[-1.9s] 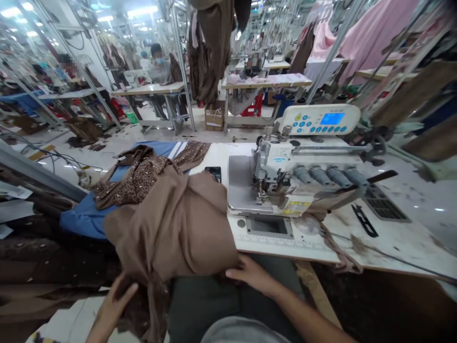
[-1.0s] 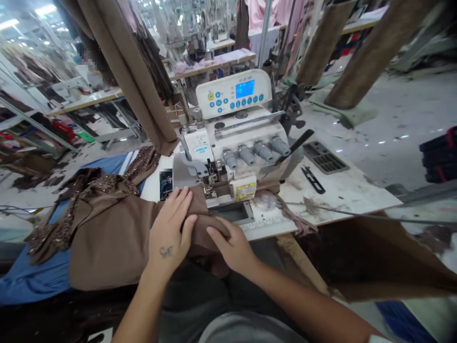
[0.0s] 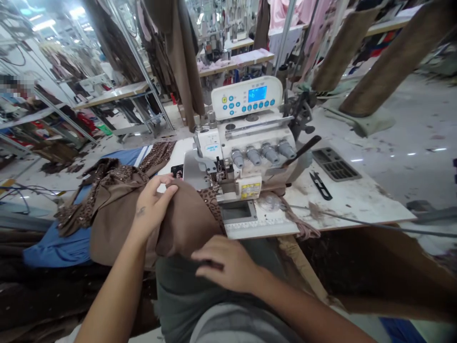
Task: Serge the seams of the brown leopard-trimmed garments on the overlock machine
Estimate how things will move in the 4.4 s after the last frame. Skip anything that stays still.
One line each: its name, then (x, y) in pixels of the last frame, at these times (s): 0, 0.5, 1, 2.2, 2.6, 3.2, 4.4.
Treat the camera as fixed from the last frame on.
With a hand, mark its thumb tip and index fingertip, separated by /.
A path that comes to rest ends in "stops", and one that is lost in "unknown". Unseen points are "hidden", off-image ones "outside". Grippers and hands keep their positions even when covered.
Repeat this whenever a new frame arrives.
brown garment with leopard-print inner side: (157, 227) (161, 226) (161, 228) (166, 215) (174, 209) (172, 197) (164, 205)
left hand: (176, 185)/(173, 186) (147, 233)/(138, 252) (139, 266)/(130, 276) (207, 185)/(204, 187) unknown
right hand: (198, 262)/(195, 252) (215, 237)/(216, 243) (216, 249)/(209, 253) (227, 254)/(239, 270) (223, 232)/(236, 250) (220, 222)/(229, 236) (215, 243)/(231, 261)

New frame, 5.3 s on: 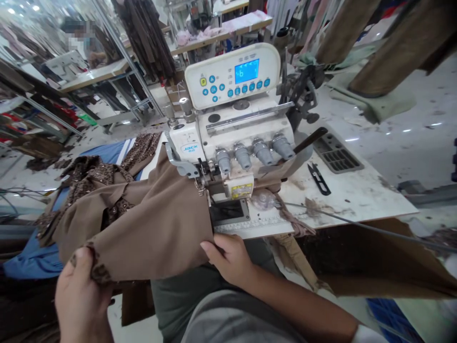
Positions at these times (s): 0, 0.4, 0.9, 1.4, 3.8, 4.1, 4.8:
brown garment with leopard-print inner side: (143, 227) (153, 209) (171, 210) (138, 203) (196, 287) (173, 291) (181, 264)
left hand: (90, 243)/(97, 243) (102, 207)/(69, 188) (188, 187)/(189, 173) (182, 204)/(187, 193) (165, 290)/(171, 252) (122, 228)/(141, 232) (174, 220)/(179, 201)
right hand: (204, 243)/(221, 259) (201, 248)/(221, 261) (204, 241)/(221, 258) (200, 222)/(207, 238) (178, 269)/(196, 259) (189, 258)/(208, 264) (193, 229)/(195, 227)

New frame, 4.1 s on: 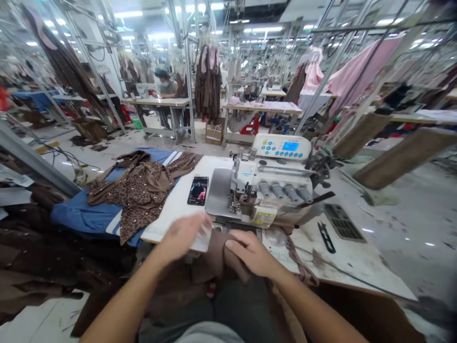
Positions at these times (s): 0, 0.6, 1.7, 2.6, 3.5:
brown garment with leopard-print inner side: (207, 265) (214, 250) (218, 237) (218, 227) (209, 225)
left hand: (193, 202)/(195, 213) (218, 214)/(227, 203) (229, 205)/(233, 206) (206, 192)/(206, 189) (185, 228)/(189, 231)
right hand: (226, 244)/(236, 257) (230, 227)/(225, 229) (227, 238)/(237, 257) (232, 235)/(240, 254) (227, 242)/(235, 261)

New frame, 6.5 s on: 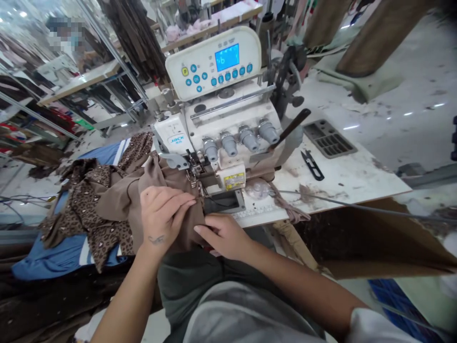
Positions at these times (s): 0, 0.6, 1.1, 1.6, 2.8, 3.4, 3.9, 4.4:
brown garment with leopard-print inner side: (154, 195) (144, 195) (157, 207) (148, 214) (155, 190) (148, 186) (141, 176) (133, 180)
left hand: (189, 200)/(192, 198) (188, 212)/(192, 192) (158, 254)/(159, 250) (98, 245)/(87, 238) (140, 207)/(134, 177) (172, 157)/(180, 150) (185, 195)/(185, 178) (164, 165)/(166, 155)
right hand: (197, 227)/(214, 236) (195, 228)/(211, 243) (195, 237)/(217, 251) (197, 235)/(220, 247) (195, 235)/(214, 249) (194, 219)/(208, 237) (195, 211)/(190, 220) (195, 212)/(193, 221)

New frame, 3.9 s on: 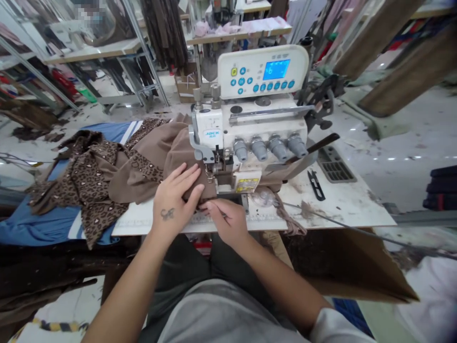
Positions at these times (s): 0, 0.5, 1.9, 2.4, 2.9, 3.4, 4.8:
brown garment with leopard-print inner side: (163, 160) (148, 162) (132, 275) (159, 253) (176, 231) (189, 229) (191, 216)
left hand: (201, 188)/(203, 172) (182, 155)/(184, 145) (192, 276)/(194, 228) (179, 205)/(187, 186) (164, 199)/(178, 200) (195, 189)/(200, 187) (178, 245)/(182, 233)
right hand: (209, 205)/(200, 212) (205, 206)/(200, 215) (200, 240)/(199, 226) (201, 206)/(200, 207) (212, 217)/(211, 210) (202, 223)/(204, 232) (206, 226)/(217, 242)

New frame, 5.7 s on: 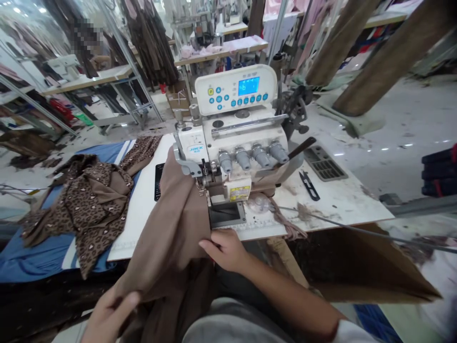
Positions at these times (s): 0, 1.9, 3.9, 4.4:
brown garment with leopard-print inner side: (175, 243) (135, 225) (140, 220) (137, 218)
right hand: (201, 241)/(220, 251) (203, 238)/(205, 238) (204, 237)/(198, 238) (202, 206)/(202, 205)

